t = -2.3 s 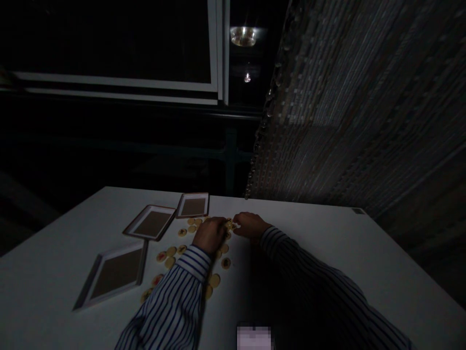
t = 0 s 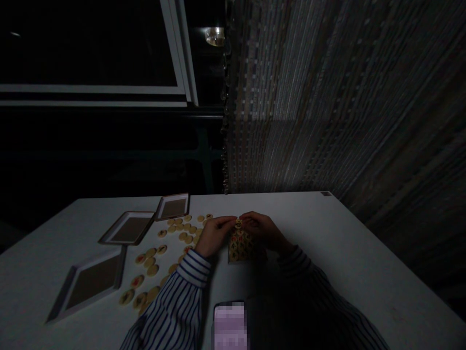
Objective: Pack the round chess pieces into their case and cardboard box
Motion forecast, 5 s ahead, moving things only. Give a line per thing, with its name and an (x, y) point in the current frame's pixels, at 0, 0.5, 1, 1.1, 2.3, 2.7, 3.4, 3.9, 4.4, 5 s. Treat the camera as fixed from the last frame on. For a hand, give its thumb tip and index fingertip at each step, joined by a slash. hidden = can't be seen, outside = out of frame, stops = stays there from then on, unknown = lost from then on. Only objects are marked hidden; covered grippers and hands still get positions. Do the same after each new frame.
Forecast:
left hand: (236, 222)/(240, 220) (235, 222)/(235, 219) (235, 223)/(236, 220) (236, 224)/(237, 222) (229, 230)/(232, 229) stops
right hand: (242, 226)/(239, 220) (242, 225)/(237, 220) (242, 227)/(237, 221) (242, 228)/(238, 222) (246, 234)/(243, 229) (244, 235)/(246, 233) (243, 236)/(241, 233) (243, 234)/(246, 235) stops

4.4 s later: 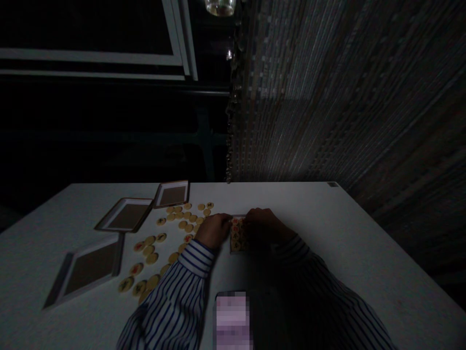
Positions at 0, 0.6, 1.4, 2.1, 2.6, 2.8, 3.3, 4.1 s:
left hand: (232, 223)/(234, 219) (232, 222)/(234, 219) (214, 208)/(215, 204) (202, 203)/(203, 197) (195, 232)/(197, 226) (202, 245)/(205, 236) (206, 257)/(205, 243) (202, 259)/(206, 245)
right hand: (248, 224)/(250, 225) (248, 225)/(250, 225) (250, 214)/(245, 212) (248, 215)/(243, 211) (239, 219)/(234, 215) (234, 224)/(230, 220) (223, 239)/(221, 233) (208, 245)/(212, 244)

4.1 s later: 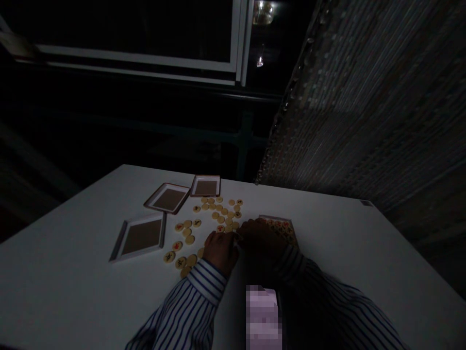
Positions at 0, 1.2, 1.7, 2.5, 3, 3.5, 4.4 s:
round wooden chess piece: (237, 237) (250, 237) hidden hidden hidden hidden hidden
left hand: (233, 250)/(237, 238) (246, 246)/(247, 234) (258, 246)/(263, 241) (270, 233)/(272, 232) (264, 232)/(266, 230) (261, 235)/(263, 230) (261, 240)/(264, 233)
right hand: (240, 238)/(242, 238) (256, 238)/(257, 239) (266, 243)/(265, 245) (276, 240)/(273, 234) (271, 234)/(271, 233) (276, 227)/(274, 221) (267, 227)/(268, 225)

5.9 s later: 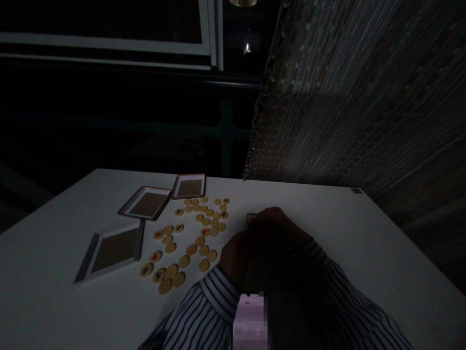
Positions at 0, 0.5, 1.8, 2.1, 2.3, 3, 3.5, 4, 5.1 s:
left hand: (249, 242)/(252, 233) (247, 241)/(249, 232) (204, 229)/(208, 220) (205, 230)/(209, 221) (205, 230)/(209, 220) (211, 228)/(213, 221) (213, 226)/(215, 224) (214, 227)/(214, 223) (219, 225)/(219, 218)
right hand: (254, 232)/(257, 227) (257, 222)/(258, 221) (224, 231)/(222, 225) (222, 228)/(222, 225) (223, 227)/(222, 223) (217, 224)/(216, 225) (216, 223)/(216, 228) (218, 221)/(217, 223) (243, 217)/(239, 218)

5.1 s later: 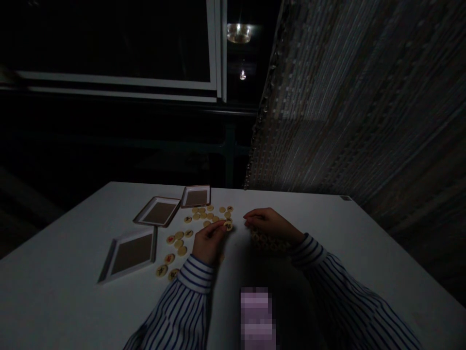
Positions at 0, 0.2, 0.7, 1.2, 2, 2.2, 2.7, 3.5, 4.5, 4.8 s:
round wooden chess piece: (229, 226) (231, 226) (246, 226) (250, 220) stops
left hand: (227, 227)/(226, 221) (230, 227)/(228, 222) (245, 228)/(244, 224) (248, 221)/(249, 218) (250, 226)/(250, 224) stops
right hand: (247, 219)/(243, 221) (250, 220)/(246, 220) (258, 223)/(253, 223) (264, 220)/(259, 220) (260, 216)/(256, 216) (258, 218)/(253, 219) (258, 224)/(253, 222) (259, 225)/(251, 220) (254, 226)/(249, 221) (257, 222)/(254, 221)

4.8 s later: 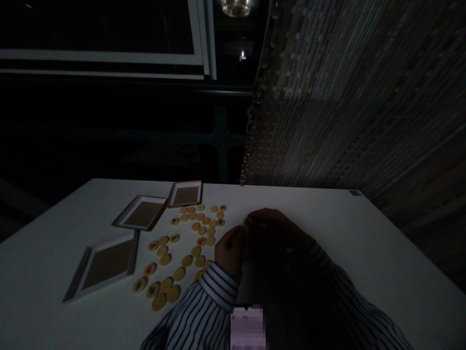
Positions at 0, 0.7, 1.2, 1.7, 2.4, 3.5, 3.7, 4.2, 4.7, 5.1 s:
left hand: (242, 233)/(243, 227) (247, 238)/(249, 231) (245, 238)/(248, 232) (245, 239)/(248, 232) (244, 239)/(247, 233) (244, 240)/(248, 233) (243, 239)/(245, 232) (230, 218)/(229, 212) (228, 209)/(225, 199) (227, 209)/(224, 201)
right hand: (252, 226)/(248, 224) (253, 228)/(257, 227) (254, 229)/(258, 227) (254, 230)/(257, 228) (251, 231)/(256, 229) (253, 230)/(253, 225) (256, 221)/(252, 215) (254, 213)/(251, 208) (251, 209)/(248, 205) (252, 208)/(249, 204)

